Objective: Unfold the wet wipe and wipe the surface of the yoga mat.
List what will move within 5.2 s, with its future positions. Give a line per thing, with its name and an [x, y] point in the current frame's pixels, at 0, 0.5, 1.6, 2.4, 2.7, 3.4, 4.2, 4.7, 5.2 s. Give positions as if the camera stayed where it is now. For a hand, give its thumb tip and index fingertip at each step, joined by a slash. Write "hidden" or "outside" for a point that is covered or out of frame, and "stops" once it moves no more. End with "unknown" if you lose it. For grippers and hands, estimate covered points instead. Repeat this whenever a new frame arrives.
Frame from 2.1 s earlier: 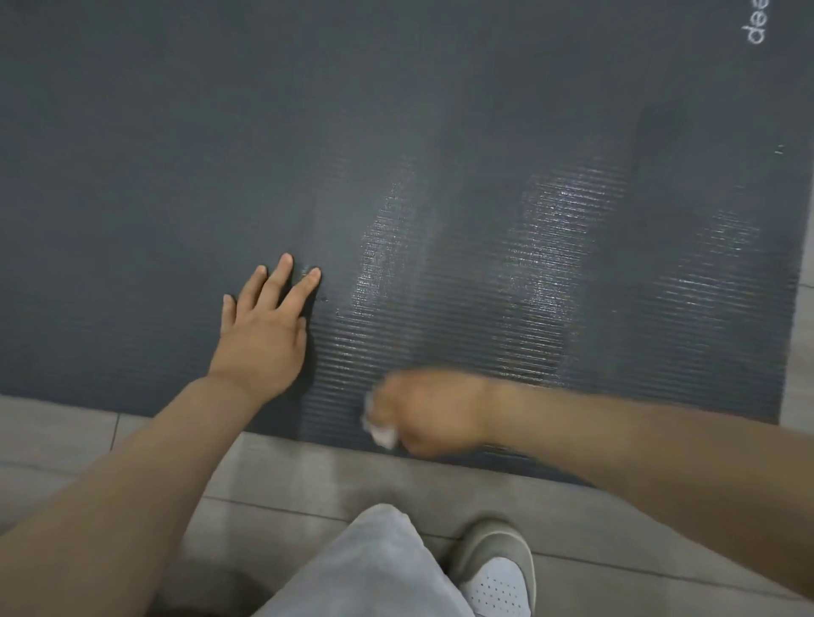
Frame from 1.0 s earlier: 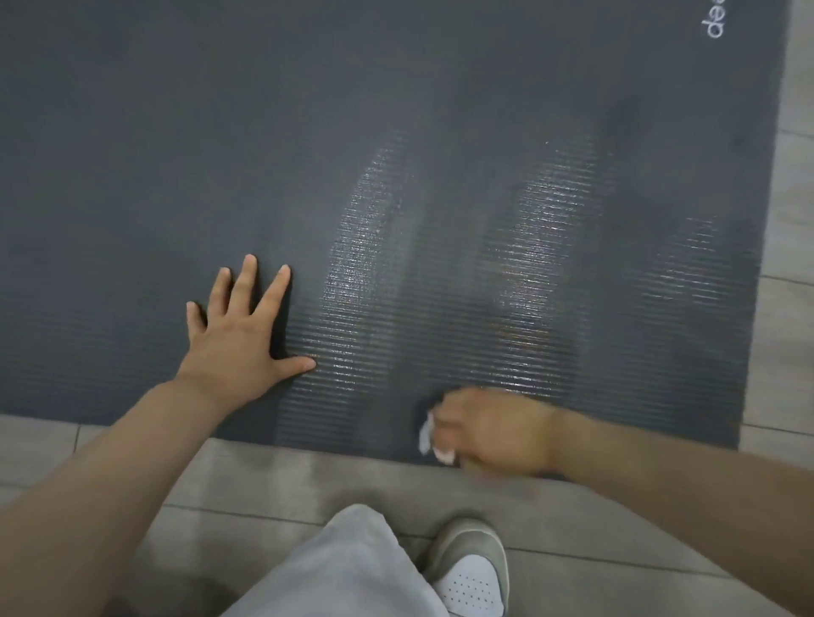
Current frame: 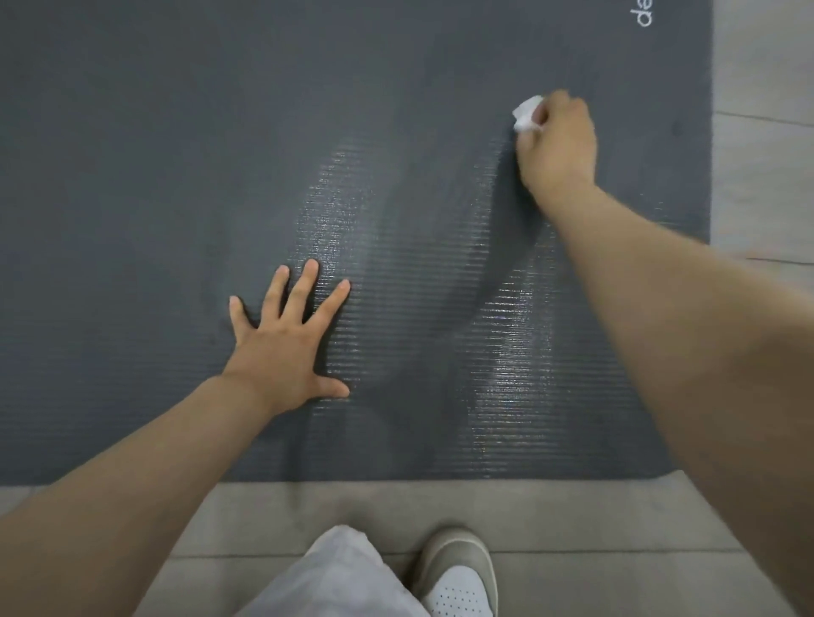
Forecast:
white wet wipe: [527, 113] [539, 172] [556, 436] [642, 424] [631, 199] [660, 172] [713, 247] [415, 213] [356, 166]
left hand: [355, 388]/[341, 274] [414, 361]/[412, 250] [428, 327]/[408, 213] [424, 327]/[409, 215] [423, 326]/[409, 214] [416, 323]/[409, 214] [365, 324]/[356, 238] [147, 357]/[98, 283] [17, 306]/outside
right hand: [537, 130]/[538, 129] [554, 172]/[553, 165] [577, 453]/[573, 449] [629, 439]/[637, 428] [640, 210]/[643, 203] [665, 177]/[671, 176] [719, 246]/[715, 247] [419, 206]/[425, 198] [359, 162]/[372, 153]

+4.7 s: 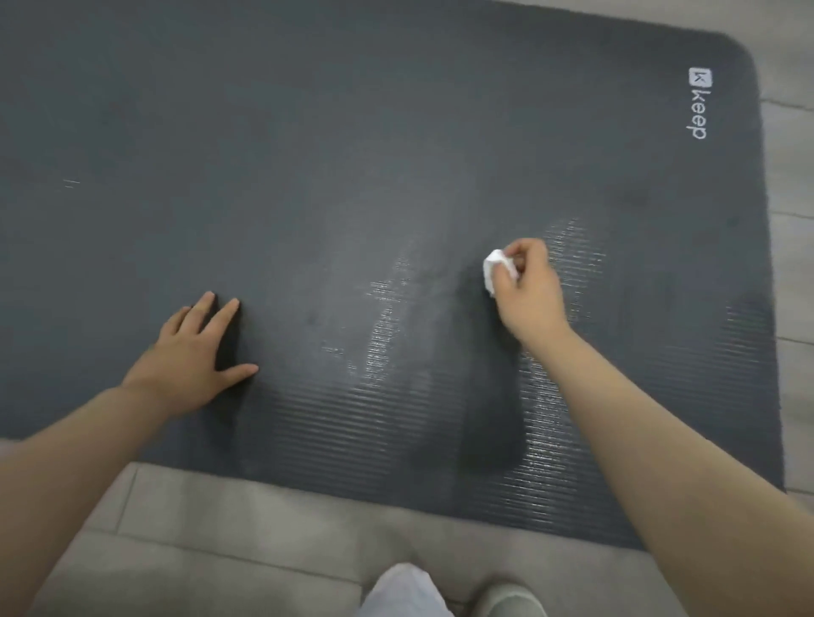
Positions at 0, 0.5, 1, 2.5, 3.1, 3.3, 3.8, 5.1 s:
white wet wipe: [497, 268] [449, 227] [432, 233] [705, 211] [727, 221] [506, 181] [480, 190] [446, 142]
left hand: [254, 364]/[229, 299] [167, 309]/[137, 270] [357, 200]/[331, 150] [399, 179]/[396, 146] stops
right hand: [501, 263]/[507, 257] [453, 224]/[463, 219] [434, 234]/[437, 233] [708, 220]/[716, 222] [729, 221]/[741, 235] [521, 190]/[516, 181] [488, 205]/[482, 192] [462, 143]/[449, 142]

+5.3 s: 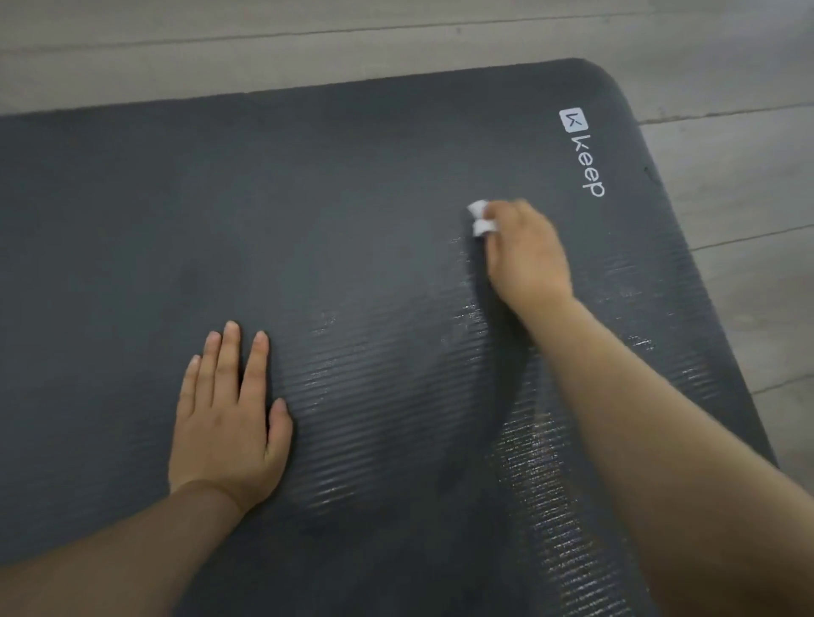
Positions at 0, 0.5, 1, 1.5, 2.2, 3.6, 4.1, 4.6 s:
white wet wipe: [481, 219] [432, 317] [431, 315] [416, 307] [392, 204] [449, 120] [631, 119] [401, 87]
right hand: [491, 225]/[481, 209] [443, 344]/[434, 322] [442, 336]/[431, 319] [422, 322]/[410, 306] [409, 217]/[402, 200] [458, 139]/[442, 135] [622, 139]/[615, 140] [408, 93]/[400, 92]

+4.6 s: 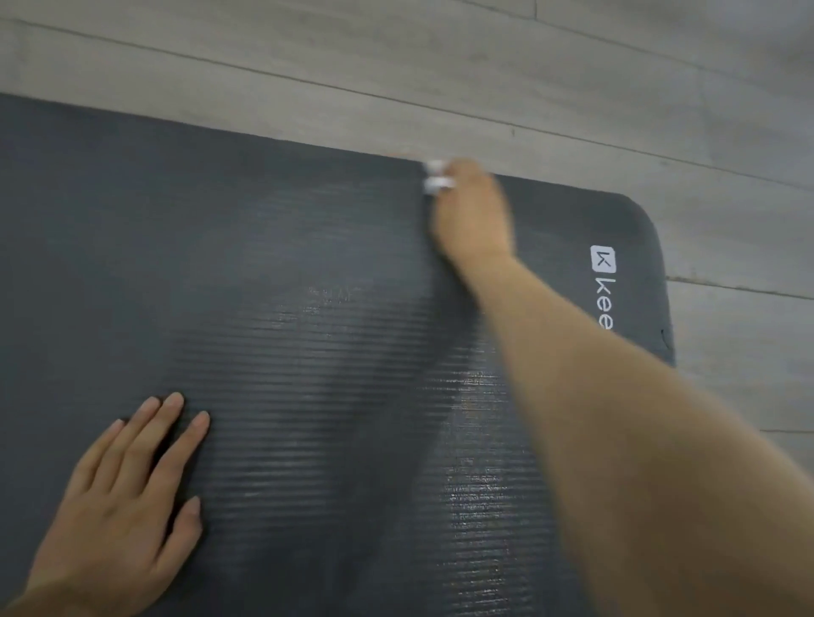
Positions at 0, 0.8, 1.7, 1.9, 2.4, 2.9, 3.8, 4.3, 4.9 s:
white wet wipe: [438, 178] [556, 171] [282, 524] [295, 145] [355, 165] [348, 252] [405, 511] [428, 440] [461, 485]
right hand: [442, 187]/[435, 182] [566, 184]/[556, 184] [320, 503]/[291, 520] [298, 149]/[299, 144] [357, 169]/[359, 161] [363, 252]/[342, 253] [423, 521]/[403, 527] [442, 459]/[421, 453] [472, 494]/[450, 492]

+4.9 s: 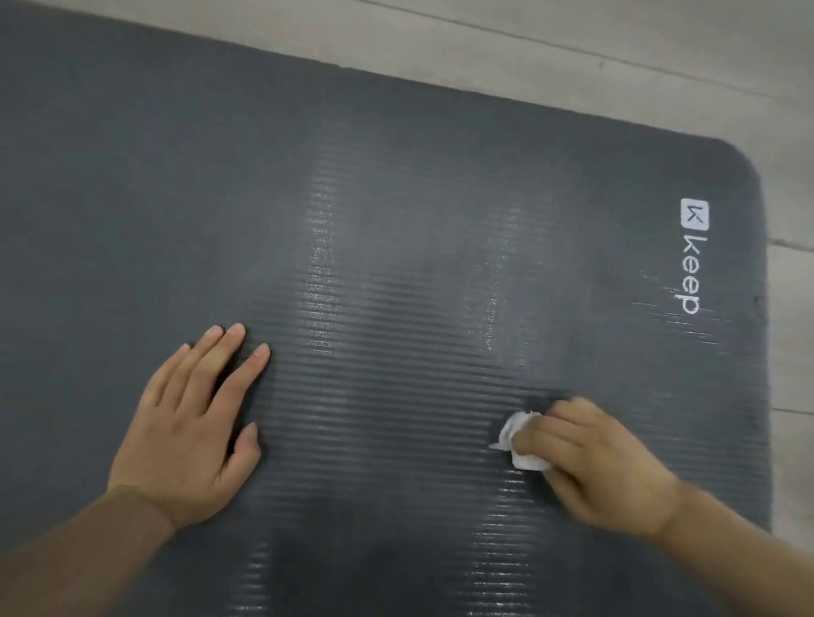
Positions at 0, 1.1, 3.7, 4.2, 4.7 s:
white wet wipe: [520, 440] [584, 480] [760, 440] [266, 594] outside
left hand: [255, 418]/[258, 345] [254, 420]/[255, 345] [246, 448]/[249, 341] [250, 416]/[259, 345] [234, 454]/[243, 379]
right hand: [532, 450]/[509, 446] [599, 493]/[582, 490] [768, 440]/[760, 430] [278, 614]/[270, 593] outside

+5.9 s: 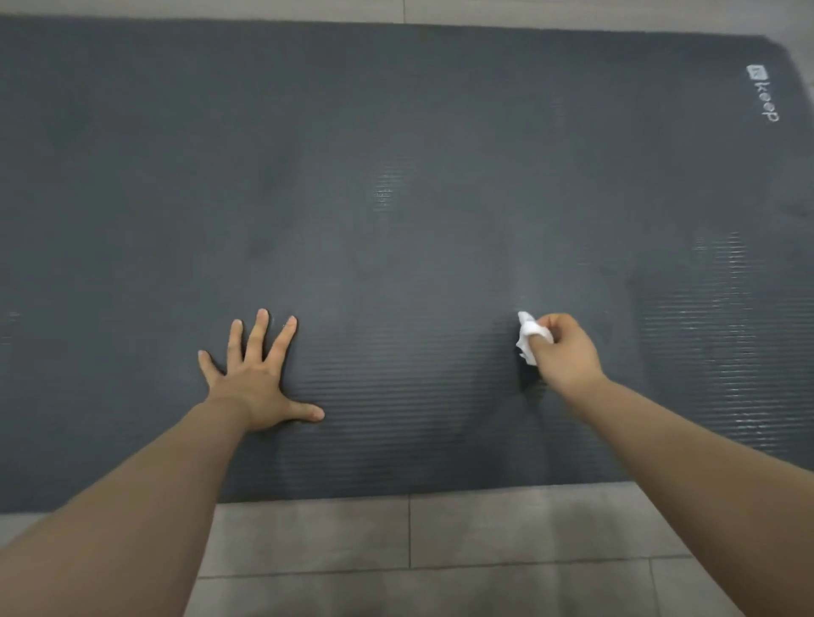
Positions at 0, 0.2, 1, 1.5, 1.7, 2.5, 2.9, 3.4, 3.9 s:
white wet wipe: [532, 336] [550, 268] [435, 223] [298, 241] [379, 227] [410, 252] [448, 244] [576, 293] [295, 322]
left hand: [330, 412]/[289, 314] [323, 395]/[289, 324] [269, 370]/[277, 327] [267, 369]/[276, 326] [265, 368]/[275, 325] [263, 367]/[273, 325] stops
right hand: [526, 317]/[531, 337] [551, 262]/[555, 266] [440, 230]/[429, 225] [303, 244]/[304, 227] [387, 231]/[374, 221] [412, 258]/[398, 249] [445, 251]/[444, 244] [572, 299]/[578, 301] [311, 329]/[297, 316]

